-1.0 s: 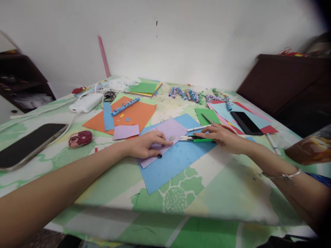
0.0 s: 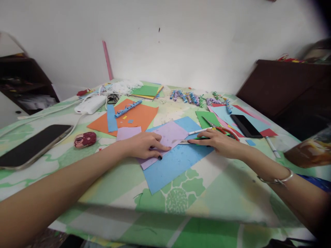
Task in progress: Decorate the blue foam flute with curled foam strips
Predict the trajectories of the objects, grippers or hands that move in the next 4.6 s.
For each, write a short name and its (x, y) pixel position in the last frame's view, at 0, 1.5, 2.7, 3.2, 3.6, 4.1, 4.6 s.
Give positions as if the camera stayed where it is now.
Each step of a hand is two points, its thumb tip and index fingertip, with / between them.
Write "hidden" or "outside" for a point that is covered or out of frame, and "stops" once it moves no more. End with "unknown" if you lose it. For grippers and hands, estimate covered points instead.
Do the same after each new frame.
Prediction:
green utility knife: (199, 141) (197, 140) (194, 141) (192, 143) (190, 144) (190, 146) (188, 147)
left hand: (163, 156)/(171, 151) (154, 163)/(168, 150) (153, 163)/(169, 151) stops
right hand: (213, 142)/(189, 142) (212, 141)/(189, 144) (205, 142)/(186, 146) (203, 144)/(183, 149) (200, 146)/(179, 151) (201, 148)/(179, 153) (200, 150)/(177, 154)

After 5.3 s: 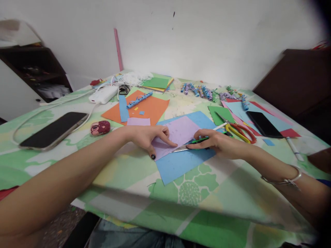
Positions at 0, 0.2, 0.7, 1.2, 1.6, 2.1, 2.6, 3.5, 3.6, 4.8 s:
green utility knife: (200, 143) (199, 143) (195, 145) (193, 147) (193, 148) (196, 152) (203, 173) (237, 127) (240, 120) (284, 151)
narrow lilac strip: hidden hidden hidden hidden hidden hidden hidden (191, 148) (194, 147) (195, 159)
left hand: (155, 158)/(177, 147) (155, 158)/(177, 147) (155, 158)/(176, 148) (155, 158)/(176, 148) (156, 158)/(177, 147) (156, 158)/(176, 147) (156, 159)/(177, 147) (182, 147)/(183, 149) (189, 154)/(186, 151) (190, 156)/(192, 158)
right hand: (210, 147)/(188, 149) (211, 147)/(187, 149) (203, 150)/(182, 152) (205, 154)/(178, 153) (209, 154)/(177, 156) (207, 157)/(176, 158) (209, 184)/(173, 173) (235, 136)/(227, 123) (221, 135)/(213, 128) (232, 133)/(237, 129)

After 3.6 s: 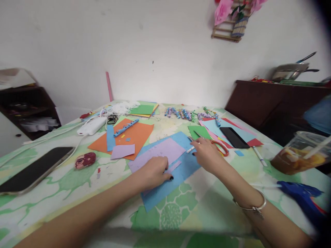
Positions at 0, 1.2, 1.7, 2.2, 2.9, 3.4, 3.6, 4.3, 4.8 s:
green utility knife: (194, 143) (217, 168) stops
yellow and red scissors: (212, 143) (207, 144) (217, 125) (201, 139) (176, 164) (176, 164) (180, 156) (188, 153) (181, 155)
narrow lilac strip: (174, 167) (175, 179) (176, 185) (160, 149) (159, 145) (159, 146) (159, 146) (167, 140) (142, 132)
left hand: (170, 174)/(167, 172) (170, 176)/(173, 178) (168, 182)/(172, 184) (161, 141)/(159, 139) (157, 139)/(157, 143) (157, 138)/(157, 142) (154, 137)/(155, 138) (165, 155)/(166, 148) (156, 138)/(157, 142)
right hand: (196, 153)/(190, 147) (209, 148)/(213, 145) (216, 131)/(226, 125) (193, 139)/(193, 137) (164, 171)/(174, 169) (163, 172)/(173, 170) (169, 159)/(172, 157) (174, 161)/(178, 149) (176, 161)/(178, 150)

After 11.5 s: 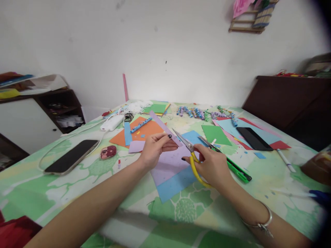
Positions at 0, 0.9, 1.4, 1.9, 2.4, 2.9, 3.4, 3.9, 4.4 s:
yellow and red scissors: (193, 153) (247, 154) stops
narrow lilac strip: (164, 127) (177, 144) (175, 144) (190, 137) (176, 128) (178, 132) (178, 133) (178, 135) (189, 132)
left hand: (173, 136)/(176, 139) (177, 149)/(179, 148) (171, 141)/(173, 136) (190, 166)/(192, 145) (188, 156)/(190, 147) (188, 151)/(179, 128) (186, 151)/(173, 125) (185, 154)/(182, 133) (189, 155)/(184, 144)
right hand: (186, 155)/(193, 150) (204, 144)/(203, 129) (188, 164)/(175, 157) (188, 159)/(185, 157) (188, 154)/(187, 151) (189, 152)/(194, 151) (189, 152)/(193, 151) (185, 154)/(188, 152) (187, 152)/(188, 153)

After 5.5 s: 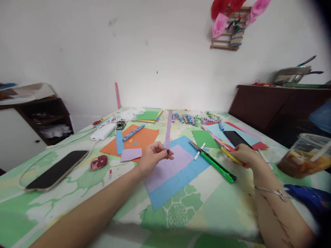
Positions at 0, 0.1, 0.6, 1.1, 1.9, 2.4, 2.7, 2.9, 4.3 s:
yellow and red scissors: (231, 150) (231, 150) (200, 156) (194, 163) (191, 165) (190, 165) (190, 165) (189, 165) (196, 152)
narrow lilac strip: (169, 130) (169, 129) (172, 126) (174, 128) (178, 131) (178, 132) (178, 132) (176, 135) (182, 162)
left hand: (170, 151)/(164, 152) (170, 150)/(163, 152) (162, 141)/(161, 141) (164, 143)/(163, 144) (167, 145)/(165, 146) (167, 146)/(165, 147) (167, 146)/(165, 148) (166, 147)/(164, 148) (170, 165)/(172, 164)

